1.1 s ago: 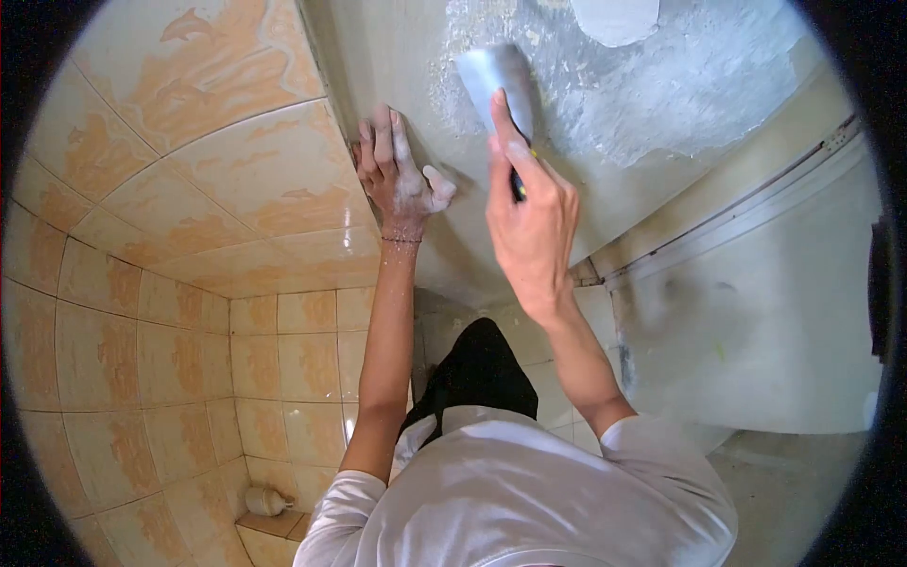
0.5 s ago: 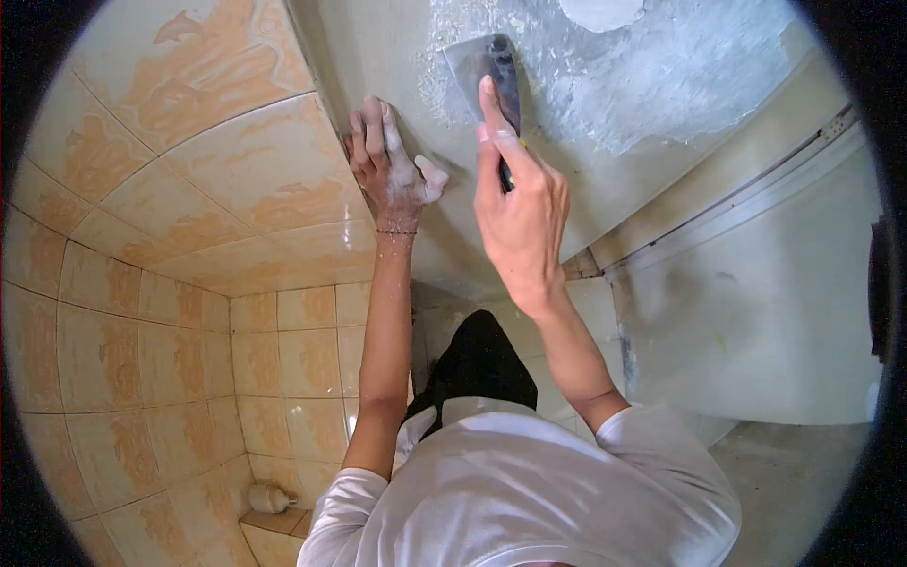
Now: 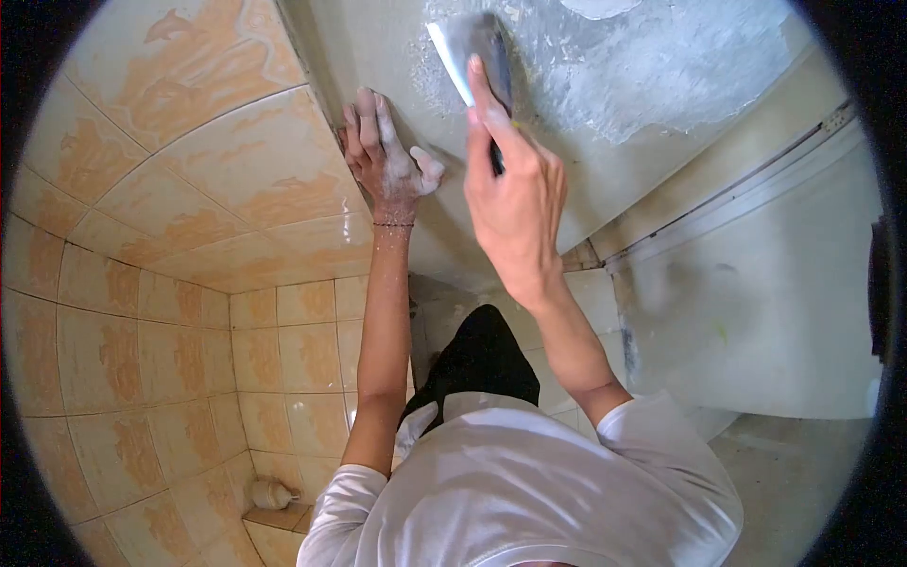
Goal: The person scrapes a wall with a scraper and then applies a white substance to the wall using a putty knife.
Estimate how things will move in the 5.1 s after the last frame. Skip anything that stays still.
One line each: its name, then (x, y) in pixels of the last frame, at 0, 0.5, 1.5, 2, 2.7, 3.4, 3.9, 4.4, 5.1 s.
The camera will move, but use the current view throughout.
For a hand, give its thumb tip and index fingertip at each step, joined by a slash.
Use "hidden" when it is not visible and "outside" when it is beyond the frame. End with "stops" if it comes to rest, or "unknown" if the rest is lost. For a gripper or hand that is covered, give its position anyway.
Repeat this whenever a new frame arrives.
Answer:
metal scraper with gray and yellow handle: (483, 89) (483, 100) (470, 110) (462, 104) (475, 107) (475, 115) (474, 112) (479, 123) (539, 144)
left hand: (422, 140)/(377, 99) (419, 143)/(376, 97) (424, 148)/(379, 98) (418, 147)/(376, 99) (424, 147)/(378, 97) (415, 146)/(377, 97) (423, 147)/(378, 97) (425, 147)/(379, 97) (433, 166)/(393, 117)
right hand: (485, 122)/(479, 70) (484, 134)/(478, 85) (474, 147)/(466, 99) (471, 139)/(460, 97) (474, 139)/(465, 93) (475, 145)/(468, 99) (475, 145)/(468, 97) (477, 154)/(475, 103) (542, 182)/(562, 168)

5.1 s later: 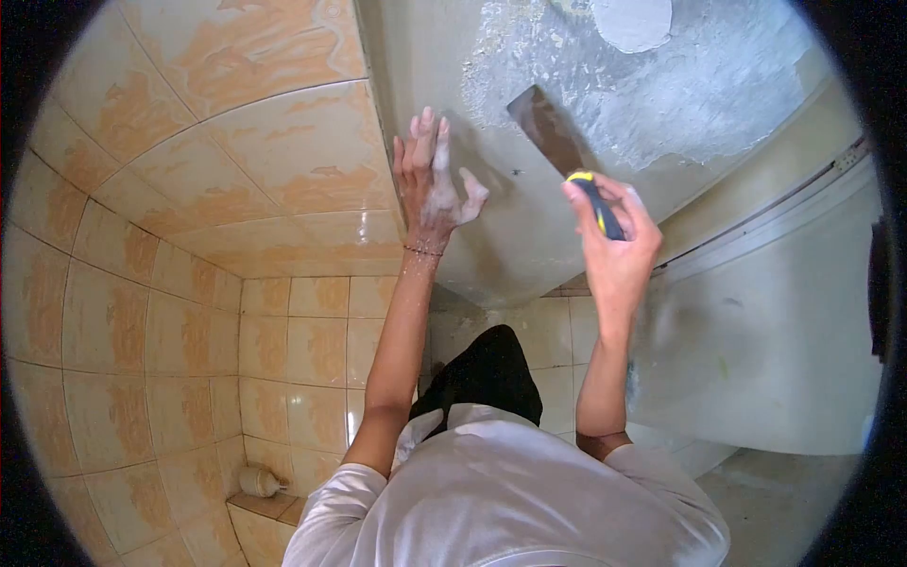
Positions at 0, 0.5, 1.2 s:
metal scraper with gray and yellow handle: (570, 162) (577, 141) (578, 92)
left hand: (469, 173)/(439, 122) (466, 157)/(432, 105) (463, 149)/(434, 100)
right hand: (570, 195)/(588, 185) (598, 171)/(628, 155) (583, 66)/(589, 69)

